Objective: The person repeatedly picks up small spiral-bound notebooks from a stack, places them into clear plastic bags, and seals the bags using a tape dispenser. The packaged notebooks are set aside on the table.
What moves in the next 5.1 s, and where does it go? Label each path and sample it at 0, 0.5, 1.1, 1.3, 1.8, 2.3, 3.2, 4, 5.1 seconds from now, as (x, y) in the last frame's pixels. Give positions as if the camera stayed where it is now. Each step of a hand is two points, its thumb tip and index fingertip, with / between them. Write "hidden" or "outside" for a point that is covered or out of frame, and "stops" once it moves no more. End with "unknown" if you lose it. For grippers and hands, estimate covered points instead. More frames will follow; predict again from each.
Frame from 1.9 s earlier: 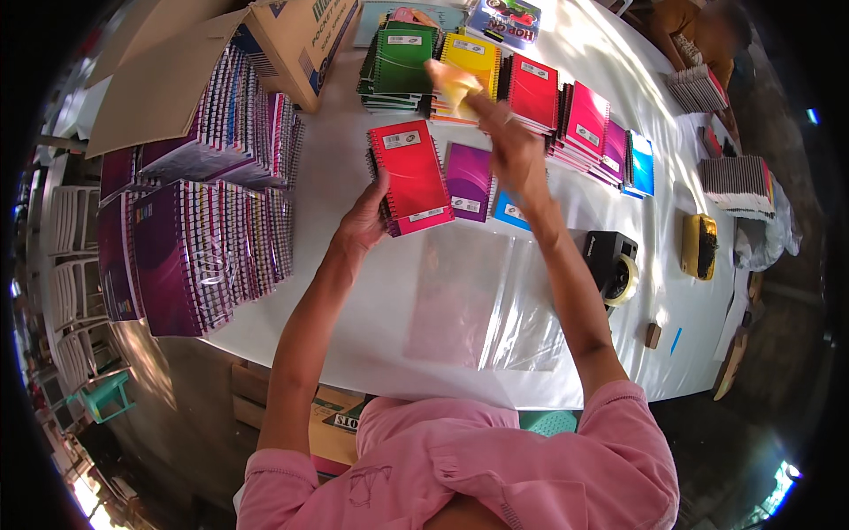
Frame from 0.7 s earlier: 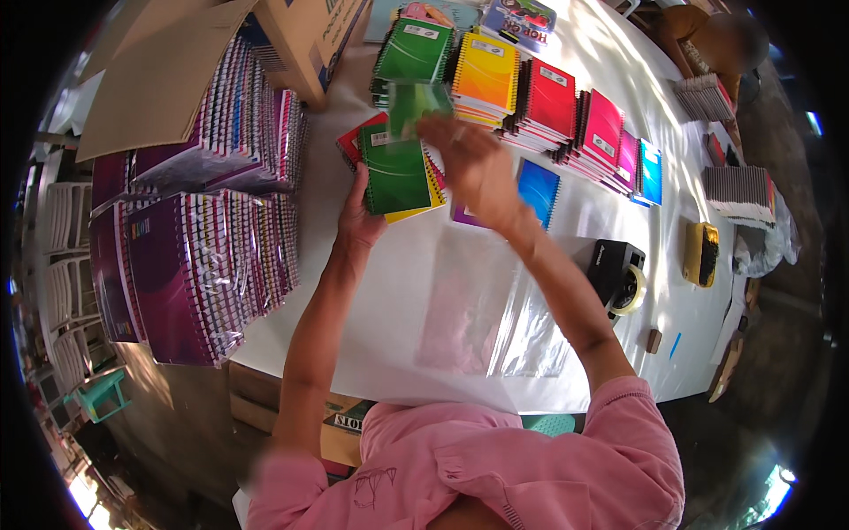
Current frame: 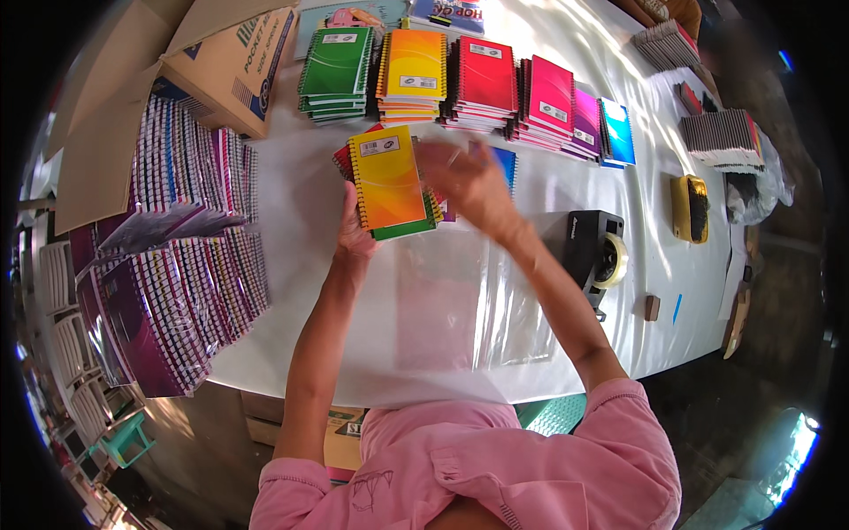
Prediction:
stack of small spiral notebooks: (389, 185) (426, 189) (467, 213) (480, 216) (463, 244) (473, 239) (529, 333) (499, 336) (542, 345)
green spiral notebook: (409, 228) (433, 233) hidden hidden hidden hidden hidden hidden hidden
yellow spiral notebook: (387, 178) (432, 186) (489, 164) (497, 164) (487, 181) (497, 180) hidden hidden hidden
red spiral notebook: (486, 74) (478, 146) (472, 227) (488, 276) (501, 271) (511, 266) hidden hidden hidden
pink spiral notebook: (550, 95) (550, 95) (561, 99) (510, 221) (462, 258) (473, 253) hidden hidden hidden
blue spiral notebook: (617, 131) (617, 131) (617, 131) (617, 131) (625, 132) (607, 201) (529, 365) (498, 365) (552, 366)
left hand: (343, 182)/(386, 163) (387, 178)/(415, 167) (425, 189)/(461, 189) (429, 195)/(469, 190) (428, 214)/(460, 210) (437, 209)/(465, 201) (509, 384)/(492, 308) (503, 385)/(488, 309) (474, 297)/(479, 259)
right hand: (433, 183)/(424, 164) (525, 142)/(513, 133) (581, 108)/(583, 97) (540, 161)/(525, 139) (622, 137)/(641, 138) (617, 174)/(608, 162) (508, 349)/(522, 307) (495, 350)/(510, 314) (550, 372)/(556, 322)

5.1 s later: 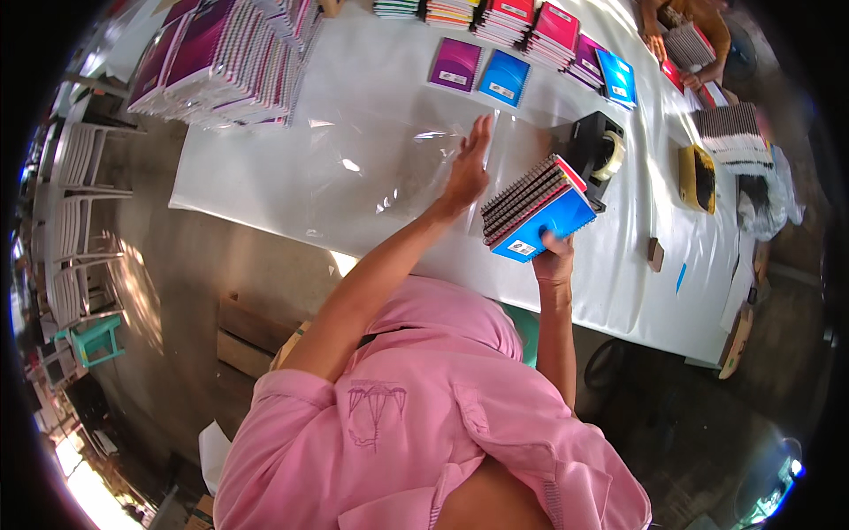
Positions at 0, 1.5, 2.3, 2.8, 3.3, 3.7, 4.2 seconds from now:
stack of small spiral notebooks: (537, 209) (505, 189) (490, 195) (471, 161) (468, 163) (462, 181) (452, 146)
blue spiral notebook: (547, 227) (521, 193) (515, 202) (486, 162) (479, 163) (472, 181) (455, 143)
clear plastic bag: (378, 172) (459, 155) (378, 133) (377, 162) (437, 185) (433, 186) (388, 152)
left hand: (476, 164)/(485, 117) (453, 210)/(468, 185) (358, 127)/(358, 101) (437, 193)/(452, 157) (423, 228)/(433, 174) (425, 217)/(421, 164) (419, 196)/(410, 151)
right hand: (544, 231)/(553, 198) (518, 198)/(507, 179) (516, 212)/(491, 169) (485, 167)/(475, 152) (477, 165)/(472, 154) (471, 184)/(466, 170) (460, 141)/(454, 140)

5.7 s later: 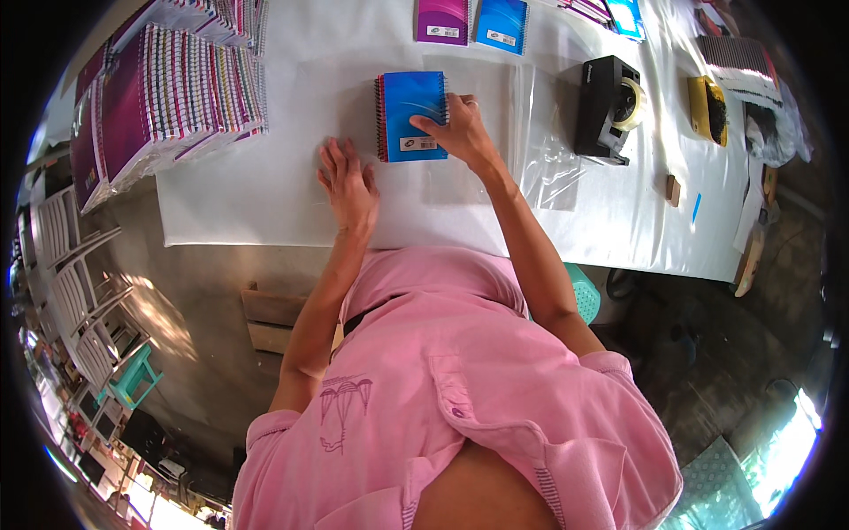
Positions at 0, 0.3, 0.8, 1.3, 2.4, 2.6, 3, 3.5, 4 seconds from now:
stack of small spiral notebooks: (411, 117) (410, 114) (409, 116) (409, 118) (406, 115) (400, 115) (396, 117) (389, 118) (387, 118)
blue spiral notebook: (414, 117) (413, 114) (409, 116) (409, 118) (403, 114) (395, 115) (391, 116) stops
clear plastic bag: (361, 130) (361, 130) (361, 130) (482, 135) (459, 129) (463, 128) (463, 128) (460, 129) (452, 124)
left hand: (371, 162)/(345, 136) (398, 120)/(370, 105) (385, 120)/(361, 107) (381, 108)/(356, 84) (405, 114)/(368, 88) (385, 109)/(361, 91) (363, 108)/(361, 99) (370, 112)/(358, 97) (380, 114)/(352, 87)
right hand: (410, 120)/(436, 106) (427, 118)/(449, 100) (491, 134)/(501, 131) (501, 129)/(517, 122) (457, 125)/(434, 112) (454, 130)/(439, 111) (433, 112)/(441, 99) (472, 141)/(485, 136) (426, 140)/(451, 105)

